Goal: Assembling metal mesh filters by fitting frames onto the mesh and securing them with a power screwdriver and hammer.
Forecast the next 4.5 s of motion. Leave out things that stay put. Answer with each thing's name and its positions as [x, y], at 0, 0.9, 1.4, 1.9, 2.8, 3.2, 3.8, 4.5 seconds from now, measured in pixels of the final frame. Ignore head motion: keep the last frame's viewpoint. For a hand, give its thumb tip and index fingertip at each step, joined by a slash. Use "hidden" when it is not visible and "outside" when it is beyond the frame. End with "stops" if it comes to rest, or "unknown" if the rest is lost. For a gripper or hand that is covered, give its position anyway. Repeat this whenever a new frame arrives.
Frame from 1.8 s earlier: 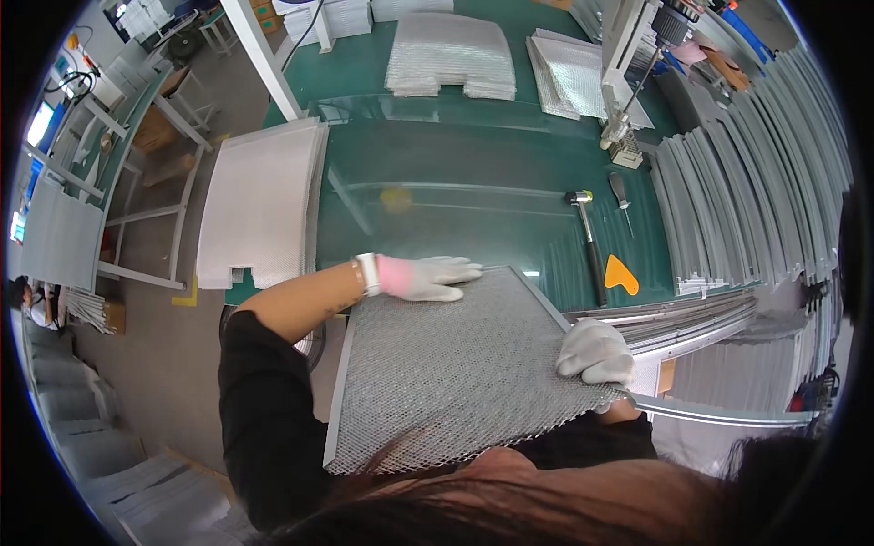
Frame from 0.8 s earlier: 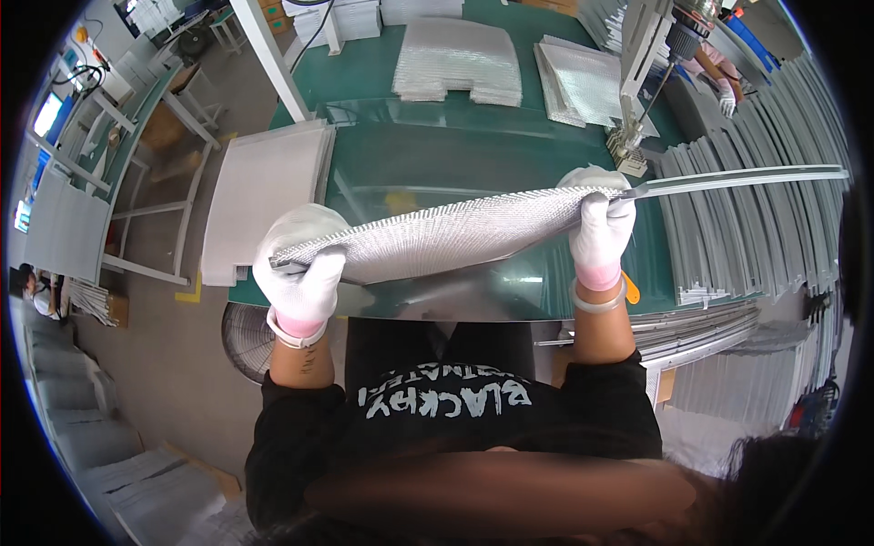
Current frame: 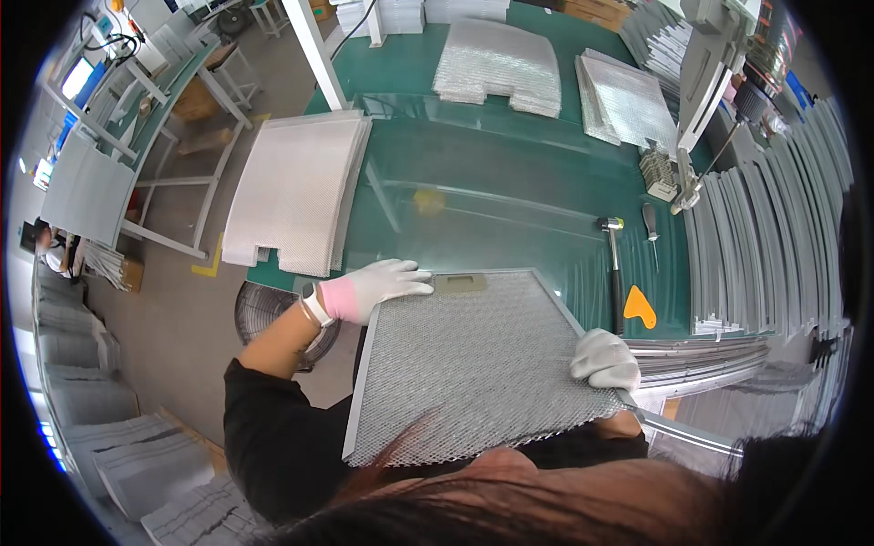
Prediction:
metal mesh filter with frame: [471, 366] [465, 202] [468, 216] [465, 227] [441, 229] [426, 228] [439, 227] [507, 231]
left hand: [402, 319]/[430, 289] [384, 228]/[377, 195] [344, 196]/[339, 179] [340, 197]/[333, 165] [379, 162]/[327, 135] [346, 154]/[319, 124] [346, 154]/[324, 133] [535, 173]/[575, 165]
right hand: [594, 402]/[593, 383] [605, 160]/[611, 184] [603, 191]/[646, 166] [600, 214]/[581, 163] [521, 198]/[453, 154] [516, 190]/[442, 150] [511, 192]/[449, 154] [609, 285]/[623, 261]

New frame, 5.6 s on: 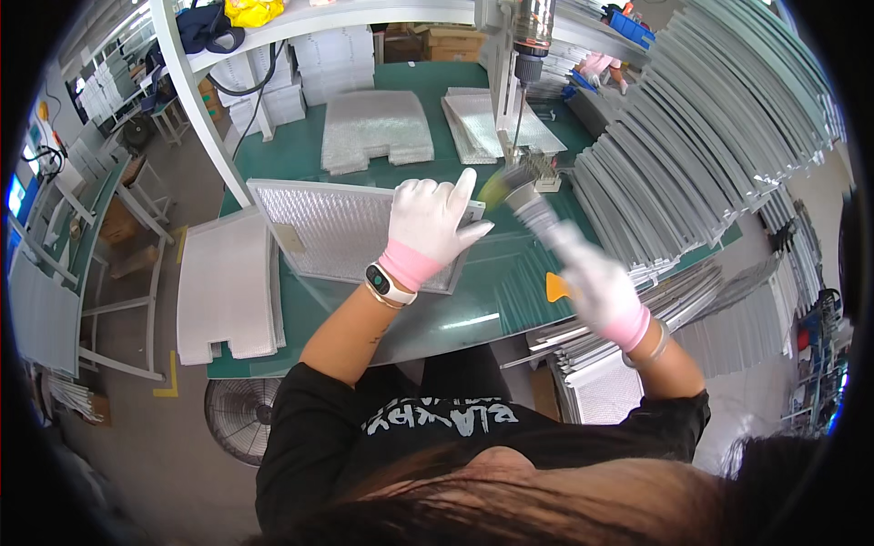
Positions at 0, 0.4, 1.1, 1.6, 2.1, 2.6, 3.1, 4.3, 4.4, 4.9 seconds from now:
metal mesh filter with frame: [358, 235] [353, 242] [351, 232] [351, 231] [347, 231] [347, 228] [339, 223] [377, 307] [382, 328] [412, 350]
hammer with black handle: [544, 224] [513, 269] [502, 274] stops
orange power screwdriver with gray screw feeder: [522, 48] [522, 48] [498, 70] [511, 68] [509, 72] [476, 75] [451, 108] [481, 73] [487, 74] [509, 84]
left hand: [478, 225]/[468, 174] [489, 231]/[460, 229] [484, 221]/[471, 221] [486, 218]/[476, 225] [482, 218]/[475, 220] [480, 218]/[475, 215] [483, 225]/[473, 220] [386, 400]/[379, 396] [365, 426]/[365, 419] [406, 313]/[392, 286]
right hand: [583, 264]/[580, 216] [526, 286]/[521, 254] [597, 26]/[577, 12] outside [576, 3]/outside outside/[501, 10] [501, 47]/[436, 40] outside outside [611, 14]/outside

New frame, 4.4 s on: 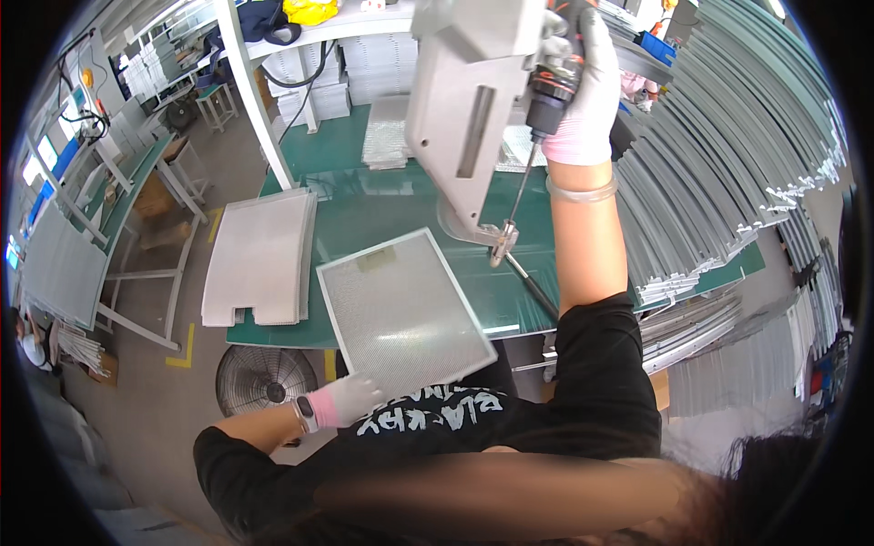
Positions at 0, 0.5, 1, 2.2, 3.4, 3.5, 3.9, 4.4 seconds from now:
metal mesh filter with frame: [404, 314] [430, 336] [461, 362] [466, 367] [415, 311] [415, 311] [415, 318] [419, 307]
hammer with black handle: [523, 274] [523, 274] hidden hidden [518, 261] [469, 244] [367, 257] [479, 250]
orange power screwdriver with gray screw feeder: [519, 82] [539, 93] [479, 200] [472, 234] [526, 50] stops
left hand: [373, 406]/[374, 400] [429, 300]/[420, 273] [442, 351]/[426, 340] [455, 358]/[452, 331] [363, 387]/[359, 378] [371, 392]/[375, 390] [369, 388]/[380, 392] [375, 390]/[381, 385]
right hand: [590, 11]/outside [617, 29]/[592, 0] [518, 161]/[501, 139] [504, 217]/[461, 170] [527, 287]/[527, 261] [487, 277]/[482, 248] [395, 284]/[381, 259] [495, 273]/[493, 243]

